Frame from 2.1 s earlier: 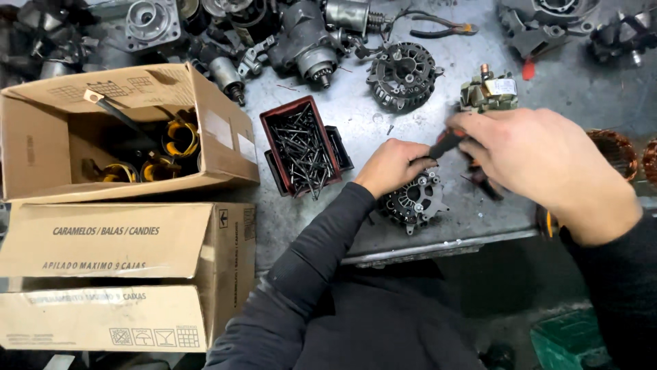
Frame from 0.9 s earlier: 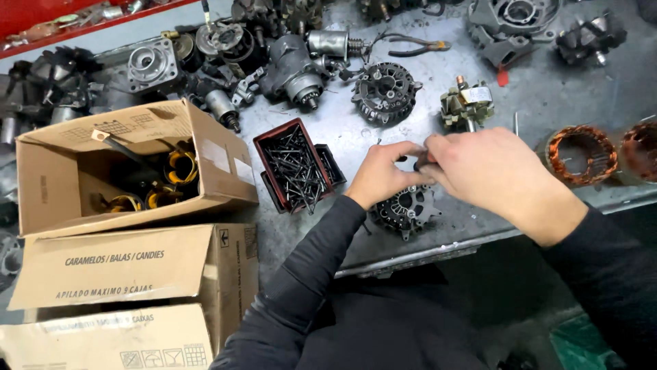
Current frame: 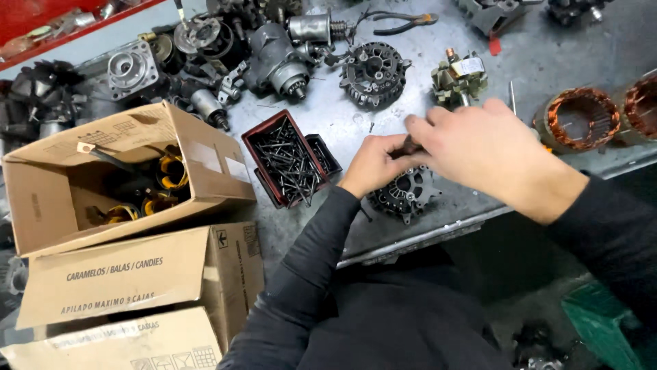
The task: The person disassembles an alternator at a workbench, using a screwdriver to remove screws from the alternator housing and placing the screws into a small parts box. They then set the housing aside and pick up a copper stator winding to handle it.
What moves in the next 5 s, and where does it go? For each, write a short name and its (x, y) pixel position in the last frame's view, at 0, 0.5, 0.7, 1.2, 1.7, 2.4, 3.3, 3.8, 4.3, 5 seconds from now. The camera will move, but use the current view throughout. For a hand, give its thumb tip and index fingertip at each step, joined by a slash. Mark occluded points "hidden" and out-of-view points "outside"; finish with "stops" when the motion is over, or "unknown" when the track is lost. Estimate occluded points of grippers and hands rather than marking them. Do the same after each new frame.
black and red screwdriver: (411, 146) (418, 148) (432, 146) (425, 142) (423, 140) (431, 145) (423, 150) (432, 149) (437, 147) (422, 144)
left hand: (422, 161)/(423, 144) (420, 157)/(422, 146) (419, 155)/(421, 147) (423, 153)/(423, 148) (426, 154)/(426, 148) (425, 158)/(426, 151) (426, 161)/(425, 156) (425, 177)/(422, 123) (426, 176)/(424, 126) (426, 159)/(427, 152)
right hand: (419, 152)/(435, 134) (437, 150)/(441, 137) (435, 145)/(466, 143) (436, 147)/(447, 128) (444, 145)/(442, 123) (440, 138)/(464, 137) (430, 157)/(439, 135) (444, 152)/(467, 142) (441, 144)/(472, 135) (445, 158)/(440, 133)

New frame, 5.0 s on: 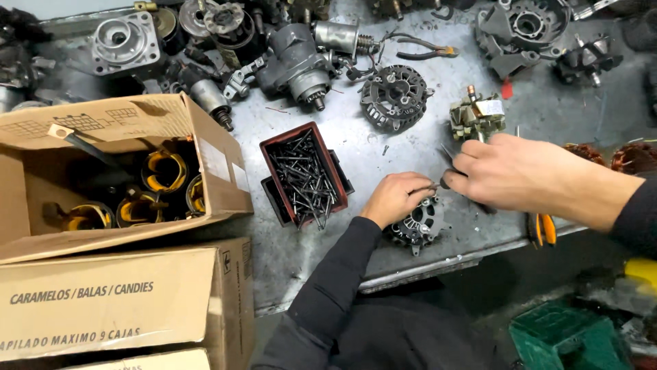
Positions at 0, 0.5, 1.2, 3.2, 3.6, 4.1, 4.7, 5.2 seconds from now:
black and red screwdriver: (445, 183) (450, 186) (439, 186) hidden hidden hidden (460, 178) (473, 181)
round alternator housing with rectifier: (415, 220) (416, 223) (408, 223) hidden (430, 204) (433, 213) stops
right hand: (468, 199)/(462, 175) (487, 200)/(469, 179) (445, 190)/(472, 178) (473, 206)/(485, 199) (457, 172)/(461, 168) (469, 177)/(466, 172) (470, 194)/(467, 169) (481, 184)/(496, 175)

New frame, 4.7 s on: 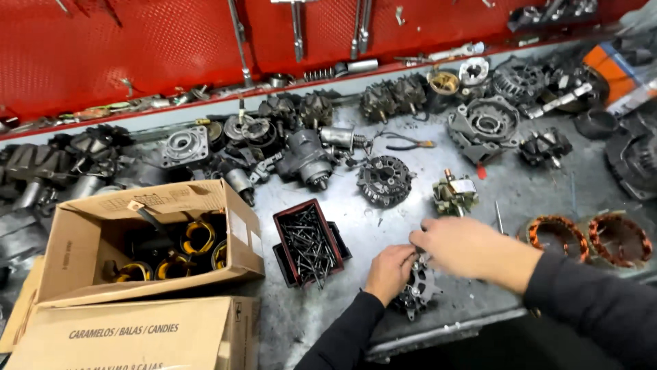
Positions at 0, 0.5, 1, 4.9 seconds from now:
round alternator housing with rectifier: (413, 287) (418, 287) (417, 284) (433, 326)
left hand: (414, 256)/(415, 249) (418, 259)/(417, 252) (417, 258)/(414, 251) (431, 318)/(402, 292)
right hand: (429, 261)/(425, 240) (433, 251)/(447, 242) (437, 259)/(452, 242) unknown

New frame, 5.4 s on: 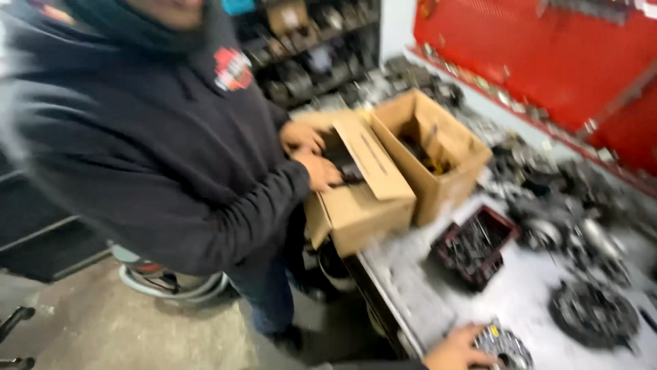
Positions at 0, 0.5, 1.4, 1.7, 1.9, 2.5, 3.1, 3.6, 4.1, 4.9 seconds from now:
black and red screwdriver: hidden outside outside outside outside outside hidden hidden (563, 333) (560, 315)
round alternator housing with rectifier: (503, 349) (494, 307) (524, 320) (522, 320) (513, 318) (514, 326) (508, 326) (506, 322) (503, 320) (496, 331)
left hand: (483, 366)/(491, 355) (473, 320)/(467, 283) (488, 349)/(491, 308) (476, 350)/(494, 310) (471, 354)/(494, 312) (457, 364)/(468, 323) (463, 361)/(508, 329) (467, 349)/(513, 318) (492, 351)/(512, 307) (510, 331)/(517, 303)

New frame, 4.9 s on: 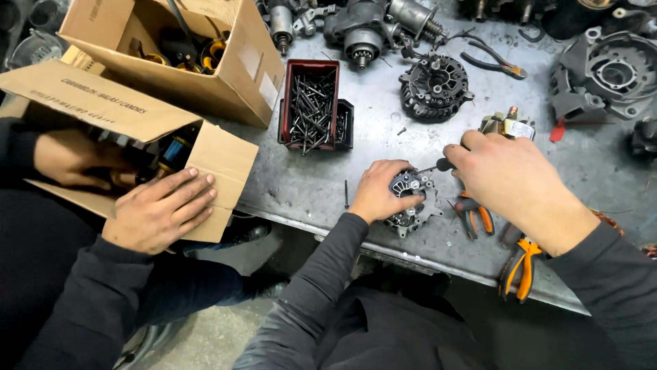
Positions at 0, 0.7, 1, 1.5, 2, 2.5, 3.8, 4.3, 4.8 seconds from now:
black and red screwdriver: (445, 164) (424, 168) (444, 164) (445, 164) (432, 169) (531, 186) (573, 192) stops
left hand: (419, 199)/(410, 168) (420, 196)/(411, 165) (417, 194)/(412, 167) (418, 193)/(410, 168) (417, 191)/(409, 170) (391, 200)/(376, 177) (407, 257)/(403, 250) (446, 265)/(442, 257) (497, 285)/(496, 274)
right hand: (460, 176)/(460, 162) (449, 191)/(424, 166) (434, 161)/(462, 156) (440, 162)/(465, 157) (442, 165)/(450, 164) (532, 189)/(546, 187) outside outside outside

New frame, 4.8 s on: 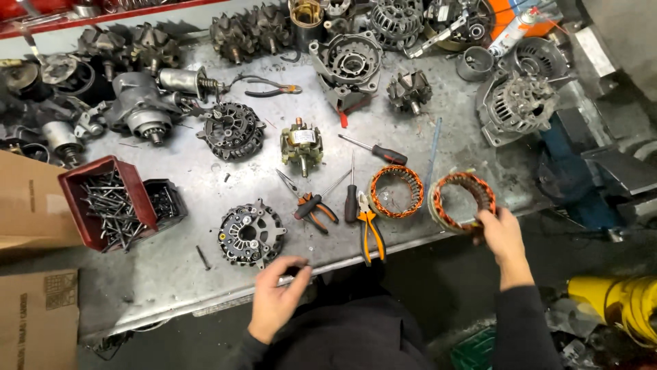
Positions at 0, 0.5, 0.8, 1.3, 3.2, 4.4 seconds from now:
copper stator winding: (463, 201) (395, 264) (344, 273) (322, 278) (380, 295) (379, 330)
left hand: (305, 269)/(302, 260) (367, 272)/(371, 256) (310, 292)/(315, 282) (278, 295)/(282, 289) (380, 281)/(379, 279) (376, 327)/(407, 321)
right hand: (479, 211)/(479, 212) (412, 271)/(403, 258) (363, 275)/(357, 263) (342, 278)/(336, 267) (391, 315)/(398, 306) outside/(430, 369)

